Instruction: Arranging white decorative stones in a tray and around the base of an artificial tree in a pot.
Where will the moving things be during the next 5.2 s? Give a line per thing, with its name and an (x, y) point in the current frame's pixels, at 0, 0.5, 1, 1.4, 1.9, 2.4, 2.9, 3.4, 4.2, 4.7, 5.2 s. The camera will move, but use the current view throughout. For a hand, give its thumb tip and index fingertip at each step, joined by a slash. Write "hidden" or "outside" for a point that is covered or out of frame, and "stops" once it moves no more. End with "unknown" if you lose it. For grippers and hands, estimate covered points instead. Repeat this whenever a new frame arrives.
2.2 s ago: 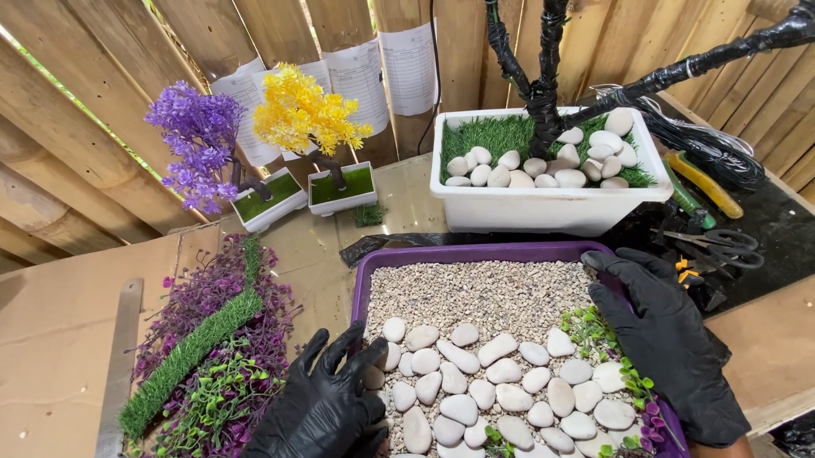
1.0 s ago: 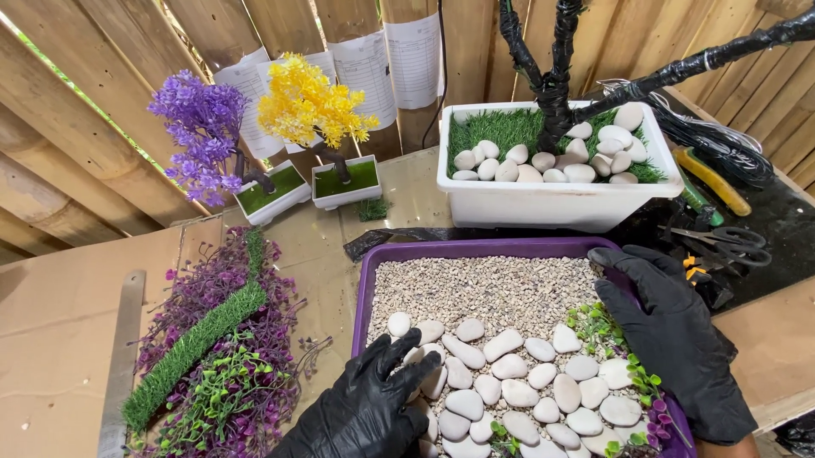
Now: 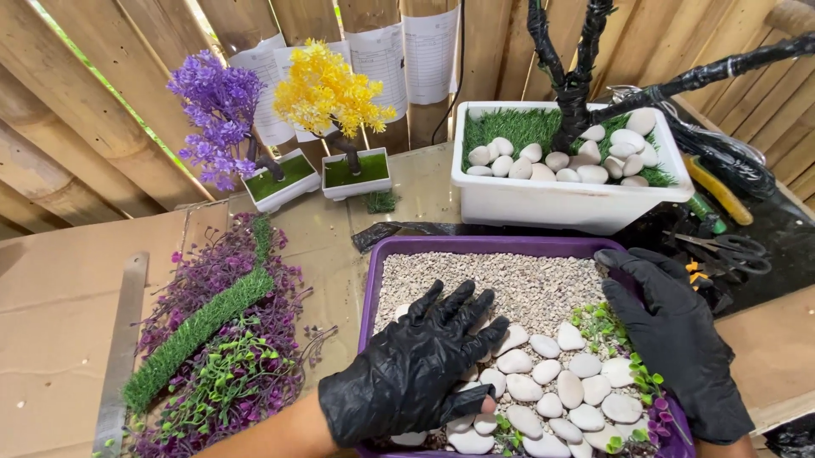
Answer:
long white stone: (468, 345) (467, 344) (467, 343) (459, 342) (459, 343) (448, 342) (448, 342) hidden hidden hidden hidden
left hand: (493, 406)/(502, 325) (489, 400)/(499, 359) (445, 335)/(474, 315) (437, 324)/(457, 315) (446, 333)/(457, 321) (430, 365)/(440, 325) (428, 335)/(439, 285) (482, 156)/(481, 136) (492, 114)/(490, 111) (517, 150)/(513, 146) (530, 175)/(541, 168)
right hand: (610, 287)/(604, 256) (607, 284)/(603, 252) (618, 286)/(621, 251) (625, 283)/(626, 251) (618, 283)/(619, 252) (616, 284)/(614, 255) (679, 145)/(673, 139) (644, 78)/(657, 72) (626, 112)/(625, 108) (634, 109)/(632, 104) (632, 102)/(628, 107)

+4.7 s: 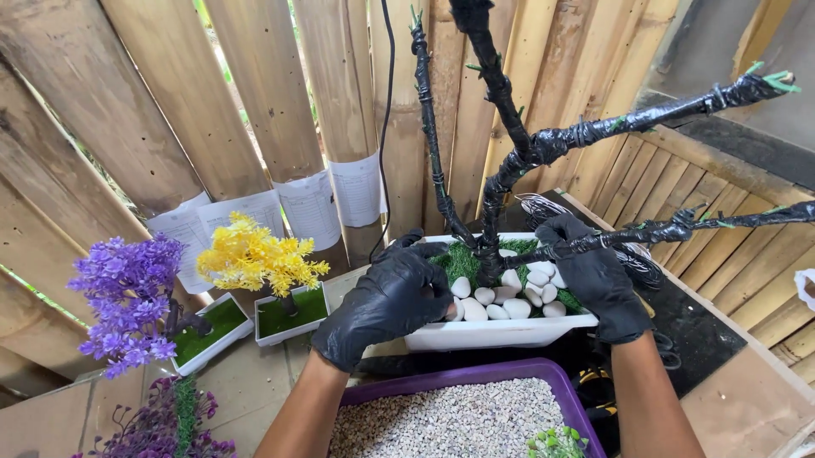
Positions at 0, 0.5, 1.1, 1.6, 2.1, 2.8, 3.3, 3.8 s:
rounded cream stone: (474, 310) (474, 310) (473, 303) (418, 237) (412, 251) (414, 244) (412, 253) (415, 254)
left hand: (452, 299)/(447, 296) (467, 315)/(476, 307) (476, 309)/(468, 289) (425, 231)/(422, 217) (415, 235)/(409, 238) (417, 233)/(413, 222) (419, 238)/(414, 238) (419, 231)/(409, 224)

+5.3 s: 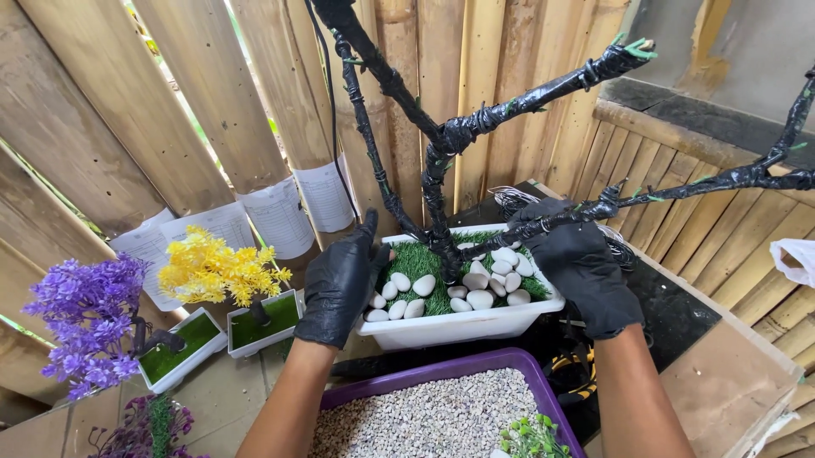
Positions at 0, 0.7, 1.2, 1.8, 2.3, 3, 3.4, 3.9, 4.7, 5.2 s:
small white stone: (478, 254) (478, 254) (473, 270) (502, 227) (494, 236) (496, 235) (494, 237) hidden hidden hidden
left hand: (387, 248)/(372, 213) (378, 247)/(365, 220) (379, 249)/(367, 225) (367, 248)/(370, 223) (372, 247)/(372, 225) (375, 250)/(371, 225) (377, 247)/(371, 226) (377, 247)/(372, 229) (385, 247)/(370, 230) (385, 248)/(373, 227)
right hand: (557, 236)/(534, 227) (527, 246)/(500, 243) (457, 276)/(455, 260) (480, 240)/(483, 215) (496, 222)/(502, 198) (511, 214)/(507, 202) (493, 234)/(499, 209) (510, 239)/(519, 222) (474, 280)/(493, 262) (488, 243)/(489, 230)

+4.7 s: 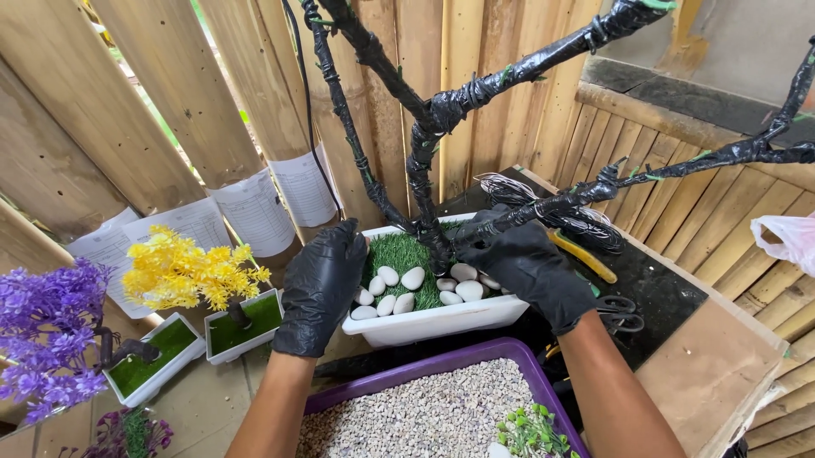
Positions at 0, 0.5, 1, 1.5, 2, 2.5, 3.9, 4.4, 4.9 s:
left hand: (370, 237)/(353, 221) (370, 238)/(357, 217) (369, 238)/(357, 222) (368, 239)/(356, 222) (370, 238)/(355, 221) (371, 233)/(360, 207) (425, 285)/(415, 278) (468, 319)/(480, 289) (431, 281)/(436, 284)
right hand: (463, 269)/(482, 249) (477, 229)/(477, 217) (476, 222)/(472, 220) (476, 221)/(487, 210) (496, 225)/(506, 212) (500, 229)/(512, 251) (464, 287)/(473, 264) (531, 269)/(497, 249) (498, 265)/(490, 245)

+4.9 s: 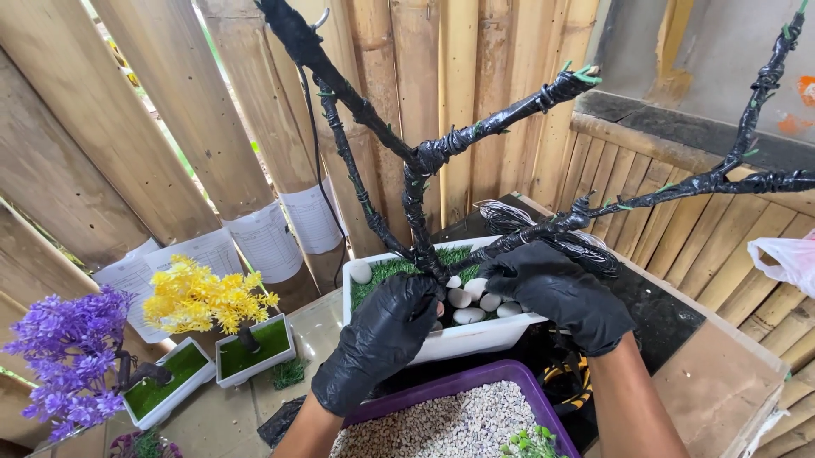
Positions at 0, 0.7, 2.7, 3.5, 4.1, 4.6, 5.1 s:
smooth oval white stone: hidden hidden (418, 270) (402, 274) stops
left hand: (430, 300)/(434, 303) (402, 308)/(407, 296) (357, 288)/(361, 273) (345, 313)/(370, 285) (346, 311)/(361, 299) (391, 325)/(399, 321) (365, 317)/(362, 318)
right hand: (494, 284)/(486, 266) (447, 316)/(467, 312) (477, 253)/(467, 245) (497, 248)/(476, 233) (478, 272)/(468, 255) (475, 282)/(465, 267) (475, 279)/(466, 266)

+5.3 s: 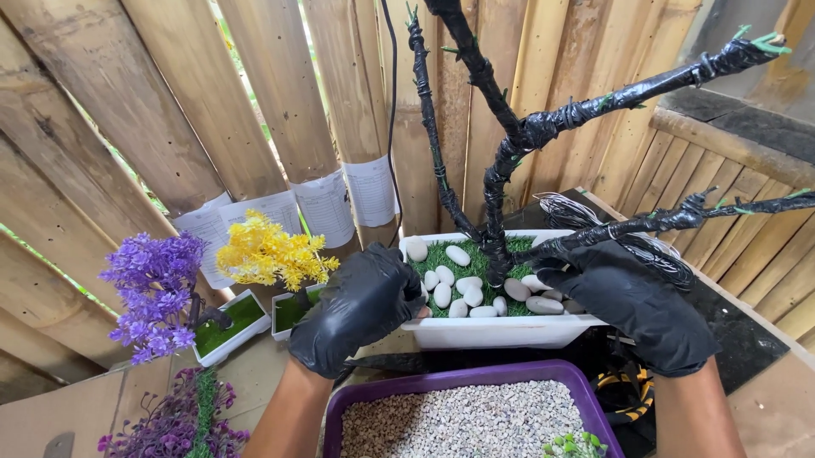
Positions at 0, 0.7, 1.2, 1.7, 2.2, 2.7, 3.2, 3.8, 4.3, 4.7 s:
flat white stone: hidden hidden hidden hidden (577, 288) (566, 264) (532, 265) (512, 243) stops
left hand: (425, 302)/(409, 297) (432, 300)/(425, 300) (451, 296)/(468, 271) (460, 301)/(462, 284) (455, 293)/(454, 270) (458, 292)/(456, 267) (474, 298)/(479, 262) (473, 295)/(466, 268) (473, 302)/(474, 278) (483, 298)/(482, 268)
right hand: (543, 274)/(530, 257) (548, 274)/(539, 263) (563, 267)/(554, 257) (547, 256)/(542, 262) (556, 293)/(561, 263) (562, 260)/(573, 257) (562, 278)/(569, 267) (570, 285)/(567, 270) (521, 294)/(523, 282) (518, 286)/(525, 280)

